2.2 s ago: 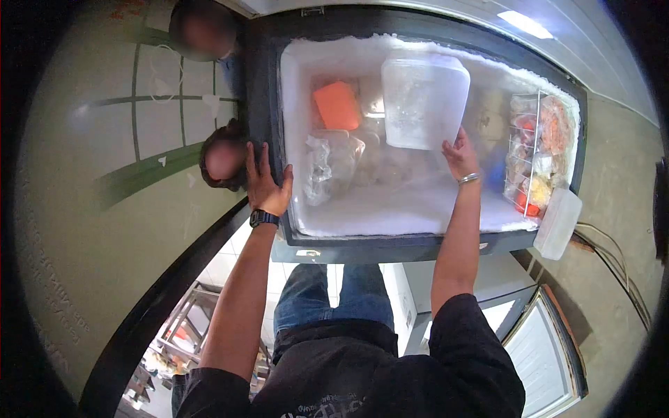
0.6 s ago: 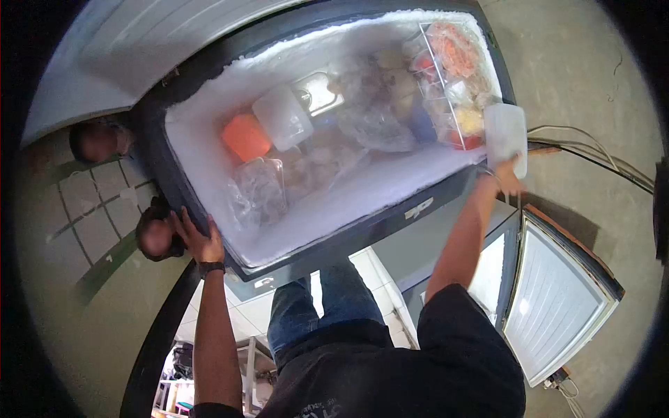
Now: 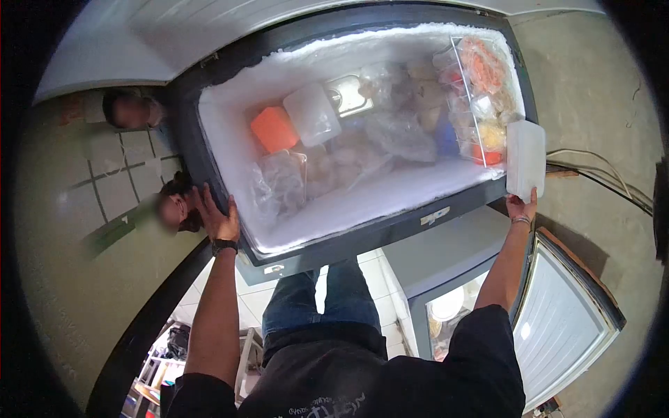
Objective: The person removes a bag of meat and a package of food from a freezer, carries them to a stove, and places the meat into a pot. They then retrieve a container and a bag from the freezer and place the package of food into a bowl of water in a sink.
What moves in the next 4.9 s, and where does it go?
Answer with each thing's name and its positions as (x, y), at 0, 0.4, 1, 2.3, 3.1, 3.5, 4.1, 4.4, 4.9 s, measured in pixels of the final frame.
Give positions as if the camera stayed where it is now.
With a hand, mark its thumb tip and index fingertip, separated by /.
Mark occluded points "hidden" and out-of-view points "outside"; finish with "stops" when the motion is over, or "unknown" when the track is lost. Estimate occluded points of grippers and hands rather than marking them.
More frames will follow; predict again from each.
rectangular frosted white plastic container: (526, 160) (527, 156) (404, 110) (346, 100) stops
worn freezer lid with orange tape: (157, 37) (157, 37) (157, 37) (157, 37) (157, 37) (157, 37) (157, 37) outside outside
right hand: (535, 186)/(523, 183) (537, 187)/(528, 175) (440, 121)/(427, 120) (343, 121)/(349, 120) (340, 206)/(344, 184) (388, 323)/(401, 308) (358, 370)/(365, 359) (350, 356)/(360, 347) (340, 361)/(347, 356)

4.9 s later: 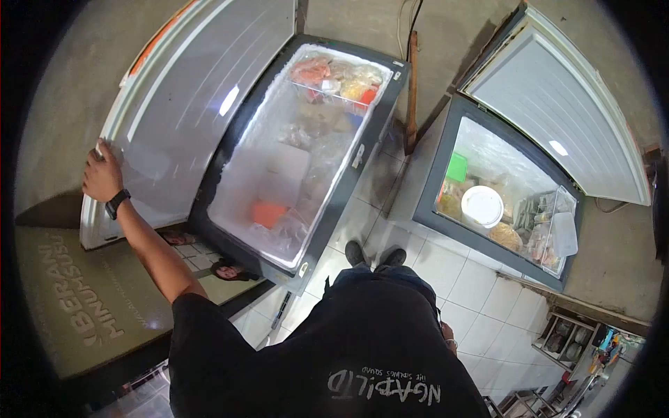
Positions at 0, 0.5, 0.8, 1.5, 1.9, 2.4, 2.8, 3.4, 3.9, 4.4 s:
worn freezer lid with orange tape: (180, 115) (186, 130) (216, 129) (275, 107) (287, 107) (323, 126) stops
left hand: (103, 138)/(93, 149) (134, 160)/(119, 170) (186, 189)/(159, 186) (251, 224)/(231, 212) (285, 233)/(277, 215) (432, 186)/(425, 172) (450, 152)/(435, 141) stops
right hand: (433, 325)/(439, 317) (440, 316)/(444, 308) (441, 313)/(446, 308) (445, 312)/(450, 309) (490, 277)/(495, 271) (506, 218)/(512, 217) (473, 197)/(473, 196) (433, 196)/(434, 199) (431, 199)/(433, 199) (437, 202)/(437, 206)

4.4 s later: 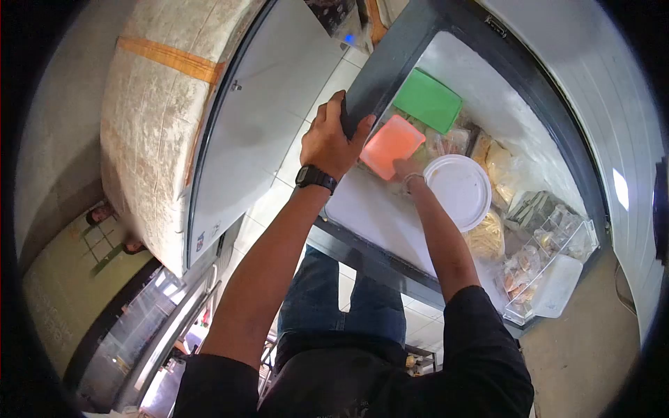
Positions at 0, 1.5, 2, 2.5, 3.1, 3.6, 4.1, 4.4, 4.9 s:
small orange-lidded container: (392, 146) (394, 142) (440, 111) (441, 95) stops
green and yellow food package: hidden hidden hidden hidden (392, 144) (417, 138) (275, 40) (172, 54) (181, 53)
right hand: (394, 157)/(397, 162) (399, 153)/(397, 158) (415, 118)/(415, 114) (374, 139)/(377, 129) (373, 151)/(374, 138) (427, 148)/(443, 138) (316, 31)/(311, 27) (183, 32)/(210, 27) (466, 111)/(480, 116)

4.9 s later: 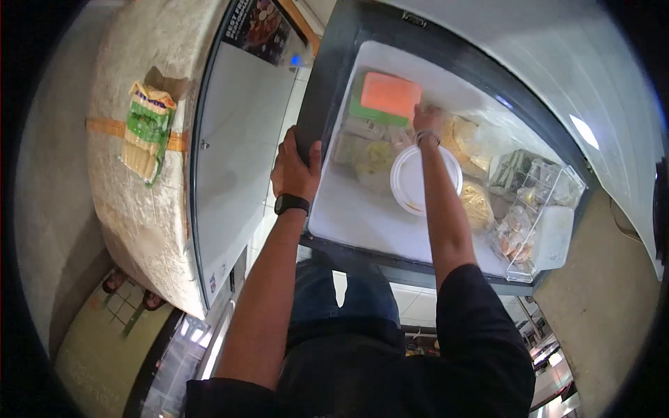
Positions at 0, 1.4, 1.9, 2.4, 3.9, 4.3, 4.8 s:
small orange-lidded container: (391, 95) (347, 157) stops
green-lidded plastic container: (376, 110) (376, 110) (376, 98) (391, 120) (398, 107) (381, 100) (406, 120)
right hand: (415, 102)/(431, 102) (361, 126)/(370, 112) (396, 119)/(403, 113) (447, 127)/(439, 123) (430, 110)/(422, 112) (395, 110)/(402, 104) (435, 127)/(455, 122)

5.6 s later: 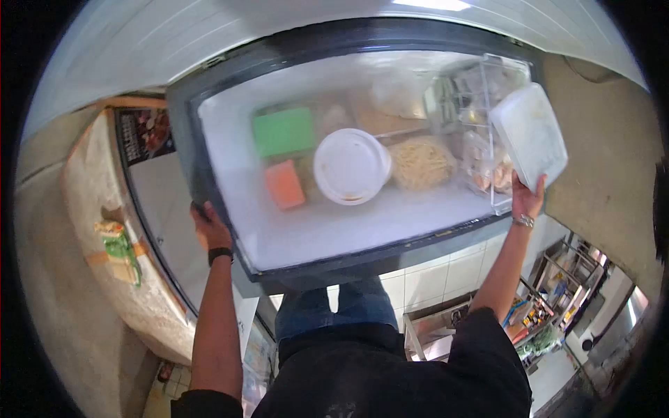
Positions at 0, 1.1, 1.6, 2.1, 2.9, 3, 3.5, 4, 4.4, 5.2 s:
green and yellow food package: (119, 252) (119, 252) (119, 252) (119, 252) (119, 252) (119, 252) (119, 252) (129, 260) (131, 273) (175, 300)
shallow translucent lidded container: (529, 136) (280, 130) (280, 130) (280, 130) hidden hidden hidden hidden hidden hidden
freezer lid with orange tape and yellow patch: (303, 13) (303, 13) outside outside (384, 116) stops
left hand: (207, 199)/(193, 198) (205, 201)/(192, 197) (209, 198)/(192, 196) (179, 296)/(175, 287) (135, 256)/(121, 238) (135, 255)/(121, 237) (160, 268)/(139, 247) (144, 278)/(132, 264) (142, 286)/(146, 275) (192, 343)/(191, 310)
right hand: (543, 173)/(534, 162) (278, 148)/(294, 124) unknown

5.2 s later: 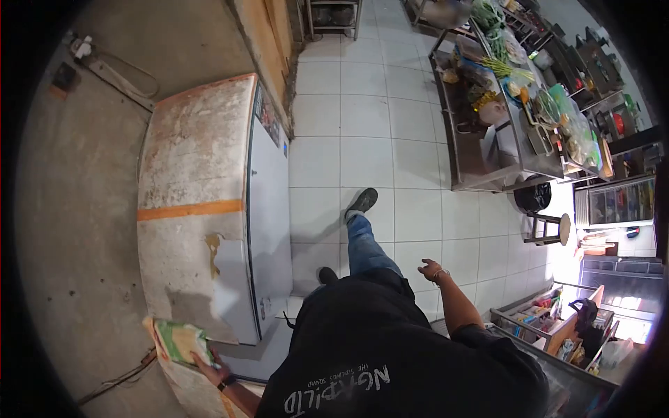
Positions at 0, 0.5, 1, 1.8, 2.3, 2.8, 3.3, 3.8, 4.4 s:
green and yellow food package: (179, 342) (294, 139) (326, 66) (355, 13) outside outside hidden hidden hidden
left hand: (191, 352)/(194, 345) (292, 149)/(275, 143) (311, 137)/(295, 134) (358, 12)/(344, 10) (388, 4)/(377, 4) outside unknown
right hand: (416, 265)/(422, 257) (426, 180)/(430, 177) (440, 156)/(445, 159) (447, 24)/(450, 25) outside (460, 5)/(462, 10) (486, 10)/(485, 13) (530, 30)/(532, 34) (527, 64)/(524, 67)

